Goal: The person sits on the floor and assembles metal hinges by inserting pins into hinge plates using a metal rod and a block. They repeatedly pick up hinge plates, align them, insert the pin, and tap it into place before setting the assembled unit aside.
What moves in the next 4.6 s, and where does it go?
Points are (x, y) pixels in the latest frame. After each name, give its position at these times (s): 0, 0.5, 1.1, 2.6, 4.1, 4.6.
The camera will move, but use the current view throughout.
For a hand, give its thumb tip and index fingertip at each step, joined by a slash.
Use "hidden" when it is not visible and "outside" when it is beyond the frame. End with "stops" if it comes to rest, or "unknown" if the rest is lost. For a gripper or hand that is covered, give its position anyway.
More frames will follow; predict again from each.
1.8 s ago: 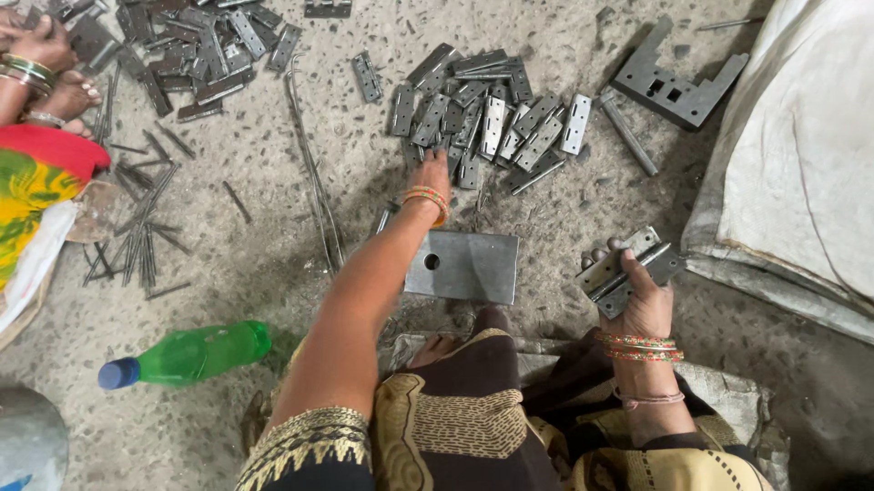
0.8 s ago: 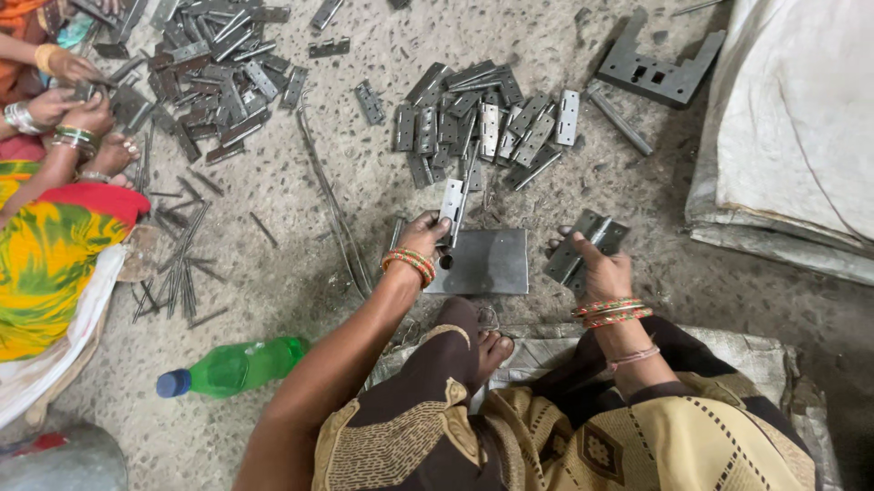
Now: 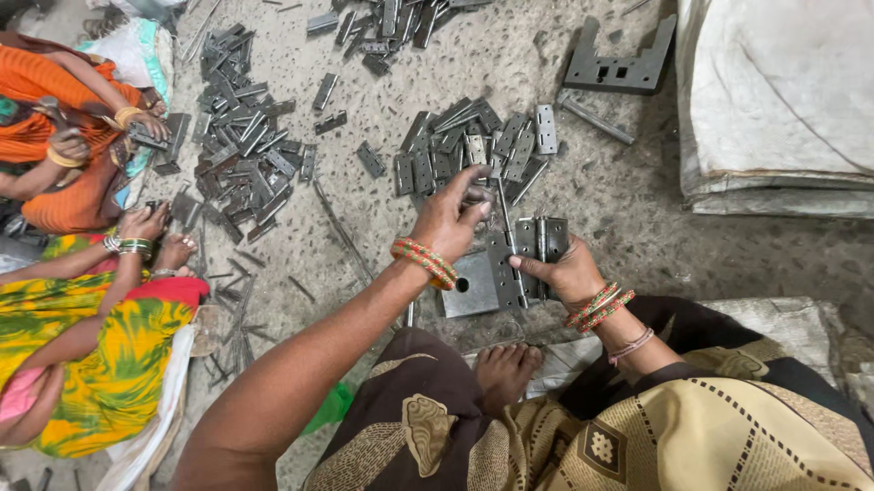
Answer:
stack of steel hinges: (542, 248) (524, 259) (532, 258) (682, 230) (636, 237) (579, 259)
steel hinge with pin: (505, 262) (495, 273) (502, 271) (482, 267) (471, 261) (538, 241)
left hand: (484, 213)/(487, 177) (489, 237)/(486, 189) (497, 251)/(500, 194) (468, 263)/(472, 248) (455, 261)/(454, 246) (515, 254)/(514, 245)
right hand: (514, 263)/(521, 244) (500, 274)/(505, 248) (505, 269)/(513, 246) (670, 203)/(687, 195) (619, 220)/(628, 216) (554, 245)/(561, 245)

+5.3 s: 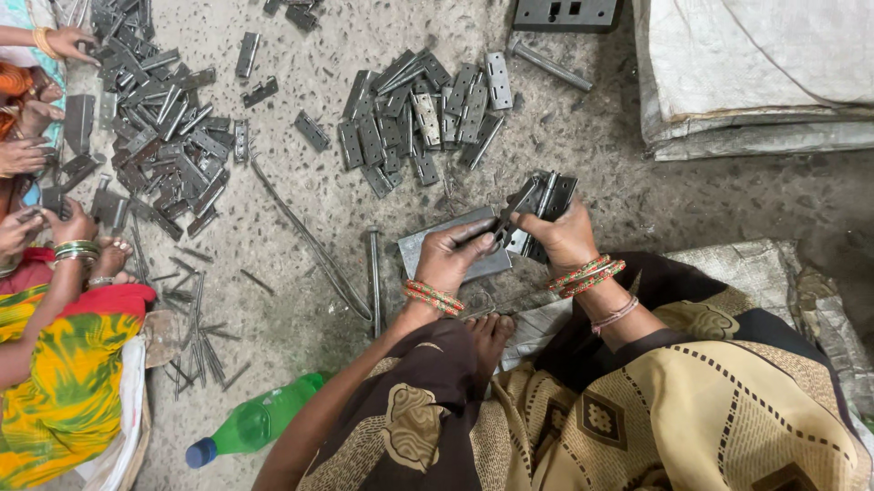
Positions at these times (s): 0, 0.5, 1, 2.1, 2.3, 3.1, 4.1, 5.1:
stack of steel hinges: (542, 211) (543, 214) (547, 232) (567, 236) (560, 245) (562, 249) (511, 196) (474, 221)
steel hinge with pin: (503, 221) (513, 211) (498, 231) (493, 203) (538, 232) (531, 240) hidden hidden
long steel bolt rod: (376, 281) (376, 281) (376, 281) (376, 281) (376, 281) (376, 281) (387, 263) (338, 212)
left hand: (489, 240)/(490, 222) (489, 240)/(489, 221) (491, 233)/(488, 221) (497, 230)/(483, 218) (522, 250)/(513, 239) (503, 238)/(516, 241) (413, 281)/(396, 270) (360, 259)/(360, 246)
right hand: (516, 217)/(524, 198) (515, 219)/(524, 200) (530, 228)/(533, 221) (551, 232)/(552, 225) (538, 235)/(545, 228) (550, 249)/(549, 237) (496, 200)/(499, 184) (463, 235)/(458, 222)

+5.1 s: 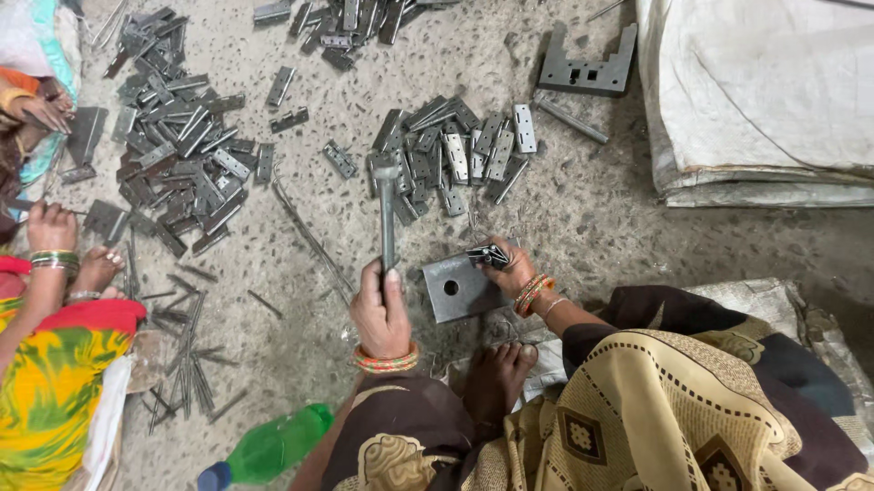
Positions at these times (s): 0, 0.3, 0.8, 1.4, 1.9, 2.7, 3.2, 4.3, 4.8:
long steel bolt rod: (386, 232) (470, 270) (482, 271) (464, 258) (467, 257) (457, 208) (462, 228) (463, 246) (456, 246)
left hand: (391, 283)/(389, 271) (458, 295)/(457, 270) (463, 294)/(459, 267) (452, 284)/(448, 263) (455, 285)/(450, 265) (449, 266)/(442, 241) (449, 278)/(443, 257) (455, 295)/(449, 275) (450, 295)/(444, 276)

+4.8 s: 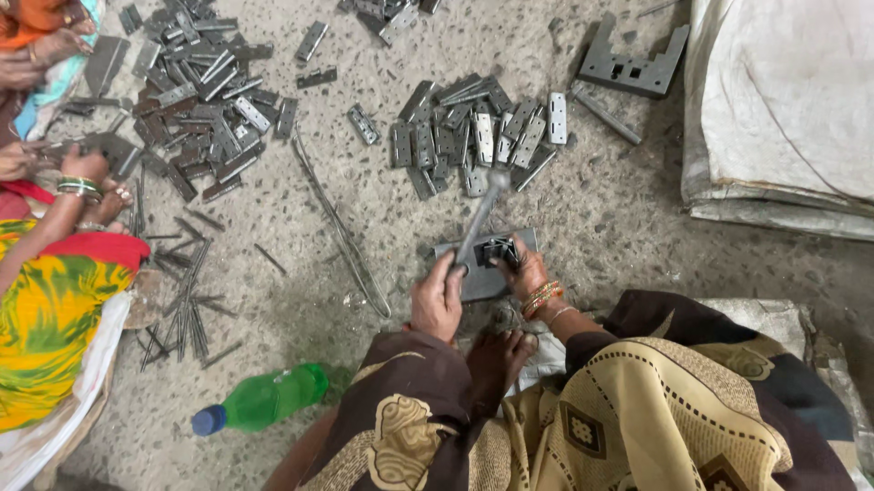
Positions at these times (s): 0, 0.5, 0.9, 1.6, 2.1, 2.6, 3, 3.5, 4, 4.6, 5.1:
stack of steel hinges: (498, 252) (502, 254) (502, 253) (501, 255) (529, 229) (599, 247) (683, 268) (862, 314) outside hidden hidden
long steel bolt rod: (475, 228) (471, 247) (470, 258) (485, 228) (450, 234) (418, 241) (408, 247) (406, 265) (403, 262) (401, 258) (411, 263)
left hand: (458, 276)/(455, 257) (454, 282)/(452, 274) (456, 282)/(456, 276) (465, 275)/(463, 266) (458, 272)/(459, 273) (431, 278)/(432, 274) (467, 297)/(468, 288) (513, 333)/(513, 318) (517, 322)/(510, 320) (503, 333)/(513, 311) (520, 338)/(522, 323)
right hand: (492, 262)/(497, 247) (496, 262)/(500, 245) (499, 263)/(501, 248) (496, 261)/(501, 246) (511, 233)/(528, 227) (468, 201)/(473, 224) (536, 191)/(530, 203) outside/(873, 304) outside (614, 403)/(605, 363) (561, 254)/(553, 236)

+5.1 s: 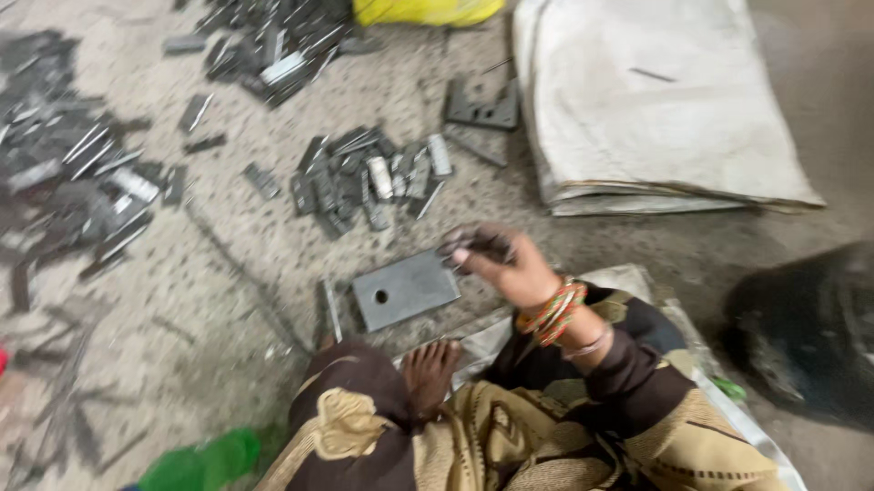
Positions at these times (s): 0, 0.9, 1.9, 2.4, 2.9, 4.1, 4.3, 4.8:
steel hinge with pin: (376, 214) (376, 214) (384, 217) (351, 254) (312, 197) (448, 261) (449, 259) (392, 204)
left hand: (451, 359)/(450, 345) (454, 372)/(445, 359) (385, 238)/(359, 219) (344, 261)/(342, 266) (326, 235)/(313, 229) (449, 285)/(438, 286) (449, 281)/(442, 283) (394, 255)/(387, 249)
right hand: (462, 259)/(453, 246) (500, 214)/(498, 205) (482, 253)/(476, 245) (467, 265)/(461, 258) (454, 291)/(446, 288) (455, 265)/(446, 273) (454, 261)/(446, 270) (472, 234)/(452, 248)

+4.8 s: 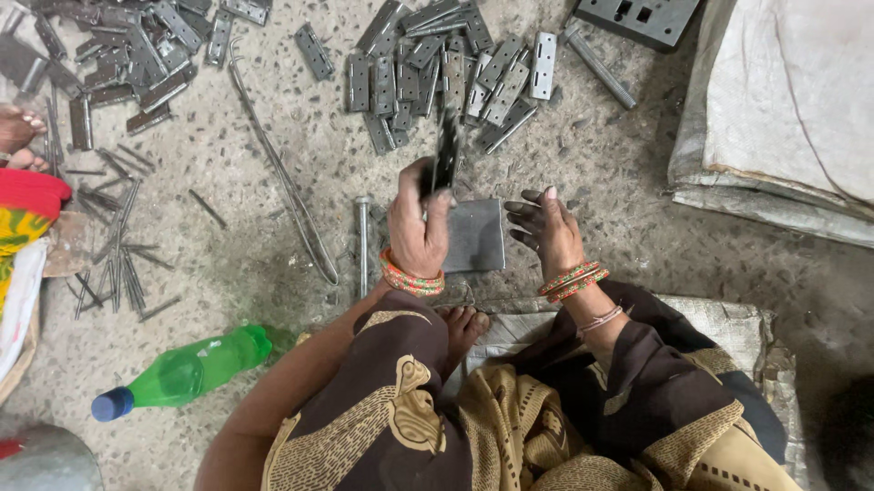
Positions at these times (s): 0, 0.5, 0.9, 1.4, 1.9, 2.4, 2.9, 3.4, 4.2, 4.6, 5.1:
steel hinge with pin: (445, 153) (401, 147) (447, 170) (454, 178) (490, 219) (512, 235) (491, 236) (506, 239) (476, 222) (462, 224) (474, 244)
left hand: (442, 199)/(438, 184) (414, 190)/(413, 182) (439, 198)/(431, 201) (436, 201)/(428, 204) (478, 239)/(468, 238) (496, 253)/(489, 232) (482, 246)/(485, 240) (498, 251)/(505, 247) (455, 219)/(447, 194) (448, 219)/(460, 193) (450, 243)/(482, 220)
right hand: (552, 189)/(521, 194) (550, 189)/(521, 194) (547, 194)/(520, 199) (540, 197)/(517, 201) (510, 217)/(510, 210) (511, 234)/(511, 218) (502, 234)/(496, 225) (496, 225)/(489, 215) (522, 203)/(493, 209) (515, 213)/(519, 189) (482, 251)/(482, 222)

